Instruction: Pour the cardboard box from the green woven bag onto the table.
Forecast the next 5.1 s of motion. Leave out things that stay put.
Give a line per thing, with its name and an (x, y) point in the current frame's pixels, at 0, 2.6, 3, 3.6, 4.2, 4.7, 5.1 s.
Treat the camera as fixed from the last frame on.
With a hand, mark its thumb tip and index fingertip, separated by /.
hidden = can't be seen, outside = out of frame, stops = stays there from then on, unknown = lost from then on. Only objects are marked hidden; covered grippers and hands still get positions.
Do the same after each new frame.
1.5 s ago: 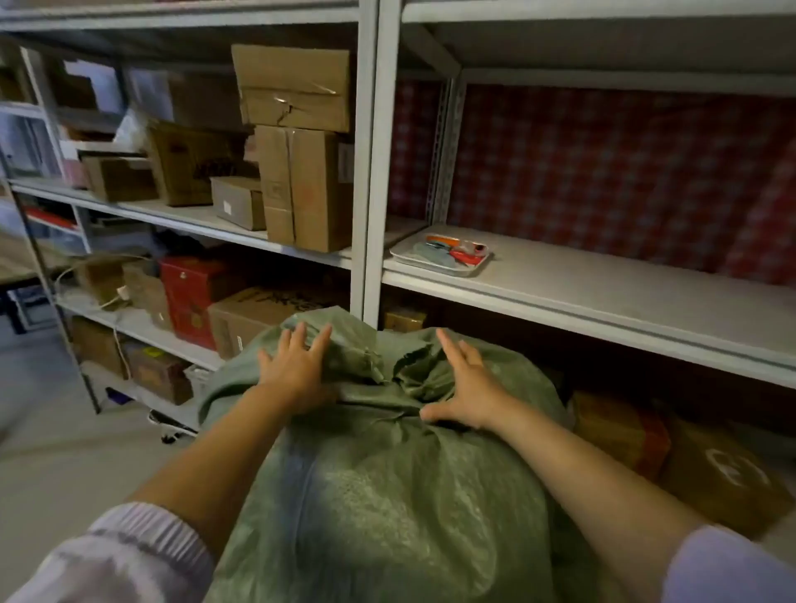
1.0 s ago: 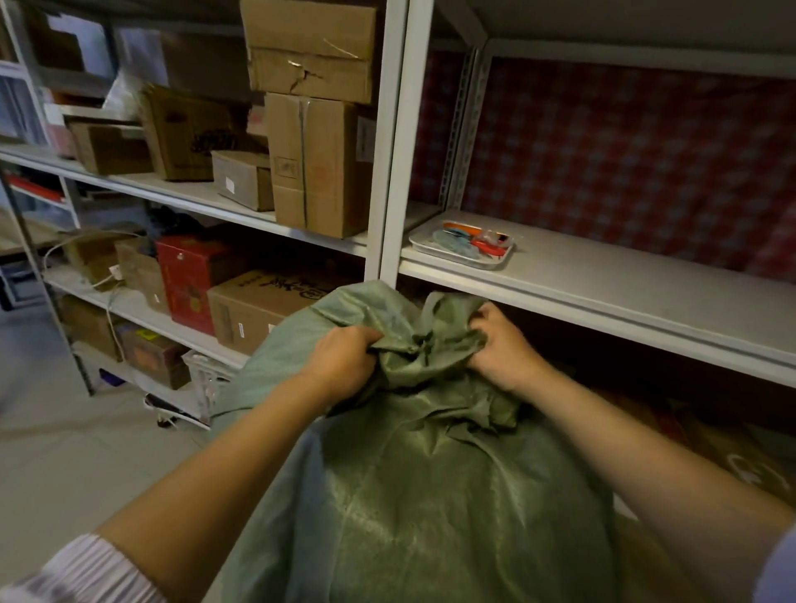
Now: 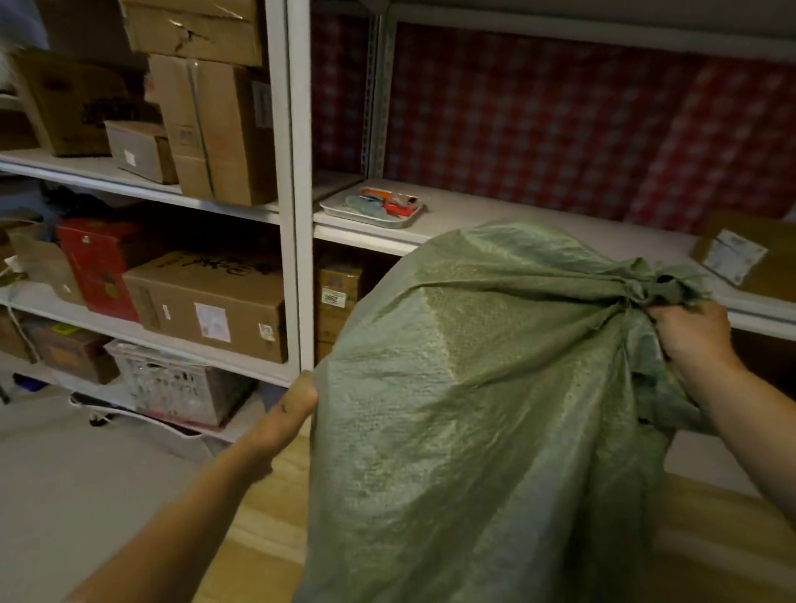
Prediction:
green woven bag: (485, 423) hidden (686, 564) (663, 536) (633, 516) (673, 531) (673, 492)
right hand: (636, 305)/(638, 295) outside (785, 552)/(752, 513) outside outside (725, 359)/(716, 337) outside

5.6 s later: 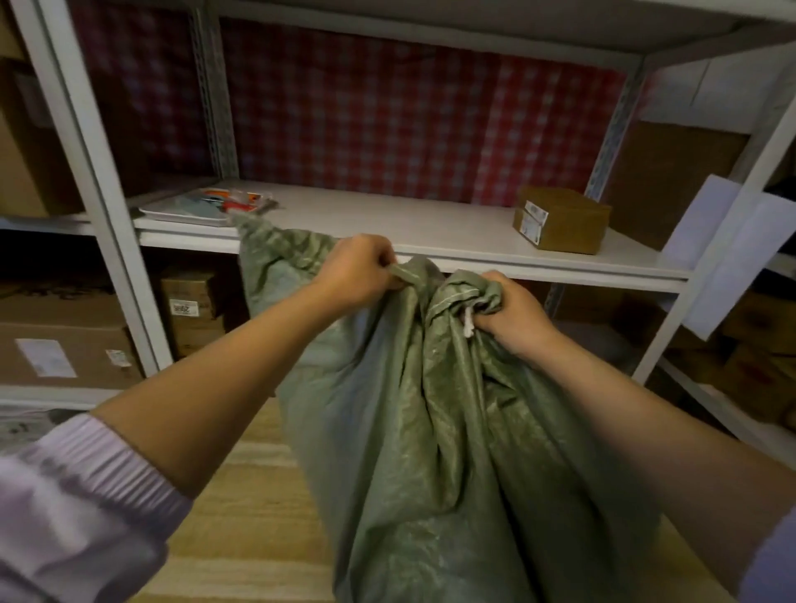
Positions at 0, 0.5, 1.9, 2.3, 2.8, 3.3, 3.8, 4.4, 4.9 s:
green woven bag: (454, 429) (465, 433) (481, 476) (476, 445) (486, 482) (477, 475) (456, 453) (449, 442) (432, 425)
left hand: (404, 276)/(398, 273) (376, 252)/(314, 209) (505, 330)/(479, 292) (440, 280)/(434, 273) (525, 373)/(480, 355) (440, 337)/(429, 336) (405, 310)/(390, 308) (398, 320)/(388, 319) (403, 299)/(396, 284)
right hand: (462, 316)/(462, 284) (491, 270)/(475, 268) (476, 246)/(457, 232) (556, 459)/(591, 372) unknown

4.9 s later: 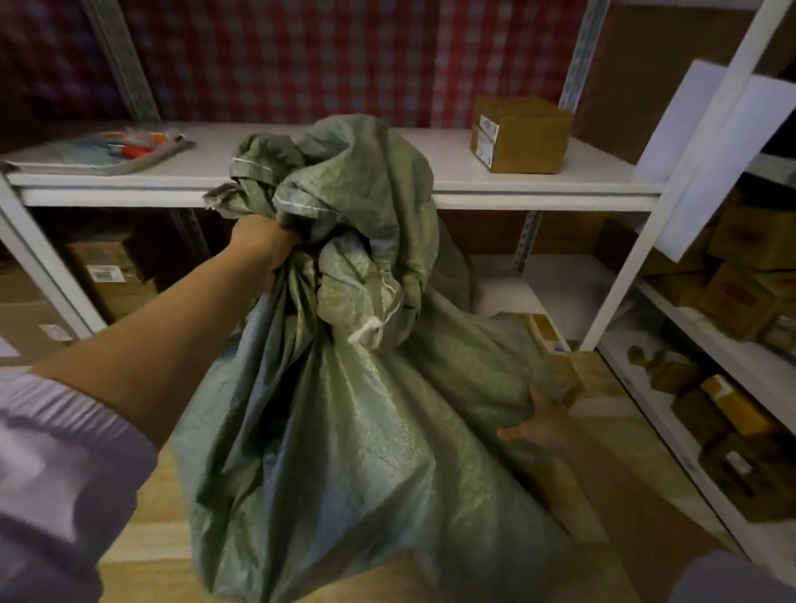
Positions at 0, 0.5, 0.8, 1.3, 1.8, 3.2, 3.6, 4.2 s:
green woven bag: (361, 379) (319, 368) (308, 362) (289, 367) (287, 366) (270, 341) (276, 356) (245, 346)
left hand: (306, 242)/(303, 225) (249, 216)/(261, 207) (258, 228)/(278, 213) (236, 230)/(257, 240) (222, 362)/(198, 216) (228, 252)/(217, 218) (222, 280)/(214, 262) (163, 244)/(169, 246)
right hand: (489, 436)/(526, 381) (343, 401)/(390, 285) (260, 369)/(281, 360) (276, 315)/(272, 297) (258, 263)/(259, 254) (332, 349)/(349, 333) (341, 329)/(363, 303) (308, 311)/(314, 304)

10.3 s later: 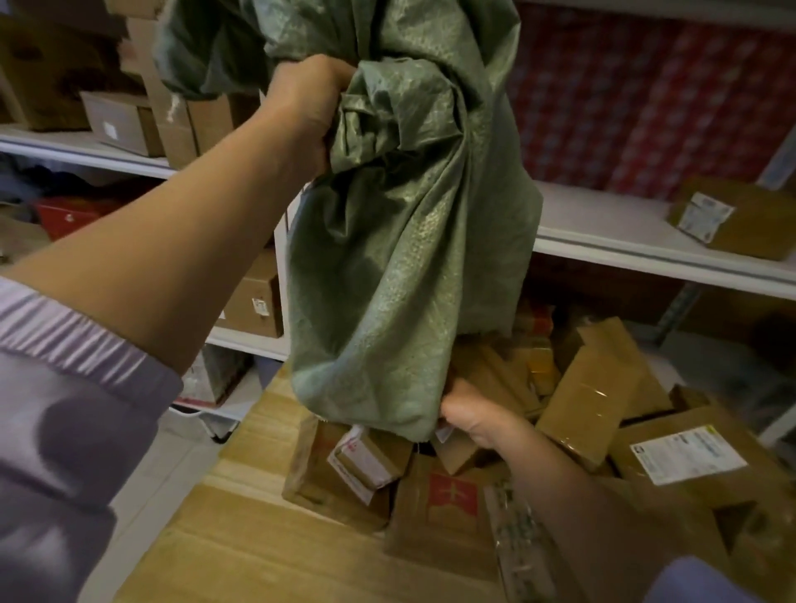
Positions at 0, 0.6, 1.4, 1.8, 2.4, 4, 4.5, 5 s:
green woven bag: (398, 211) (421, 158) (384, 242) (367, 278) (346, 329) (401, 274) (361, 362) (343, 374)
left hand: (357, 96)/(368, 96) (342, 17)/(363, 16) (268, 134)/(320, 143) (226, 175)/(278, 181) (286, 189)/(273, 155) (289, 243)/(338, 276) (309, 321)/(319, 338) (315, 387)/(330, 326)
right hand: (417, 400)/(419, 390) (318, 356)/(341, 362) (451, 203)/(532, 155) (432, 223)/(433, 193) (372, 201)/(361, 202) (402, 282)/(396, 283) (339, 334)/(345, 346) (315, 362)/(331, 363)

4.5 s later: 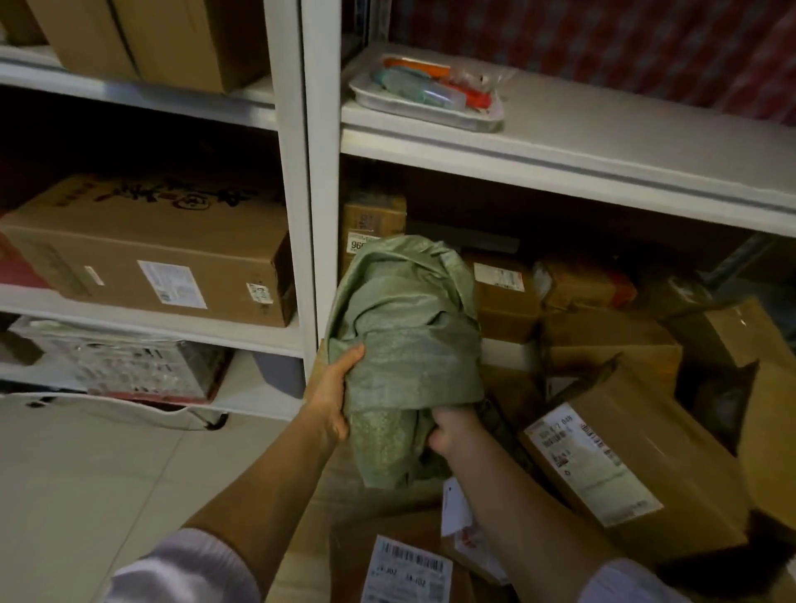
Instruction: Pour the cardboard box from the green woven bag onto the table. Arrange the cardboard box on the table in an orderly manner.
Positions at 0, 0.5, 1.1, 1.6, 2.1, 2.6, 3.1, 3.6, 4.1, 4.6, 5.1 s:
green woven bag: (404, 354) (379, 367) (380, 371) (378, 366) (381, 359) (386, 332) (386, 332) (386, 332) hidden hidden hidden
left hand: (370, 344)/(379, 358) (381, 430)/(392, 338) (369, 408)/(377, 356) (381, 405)/(384, 340) (468, 375)/(459, 354) (758, 395)/(782, 370) outside outside outside outside outside
right hand: (417, 359)/(417, 367) (376, 393)/(389, 381) (388, 389)/(397, 351) (403, 384)/(418, 335) (501, 378)/(488, 364) outside outside outside outside outside outside

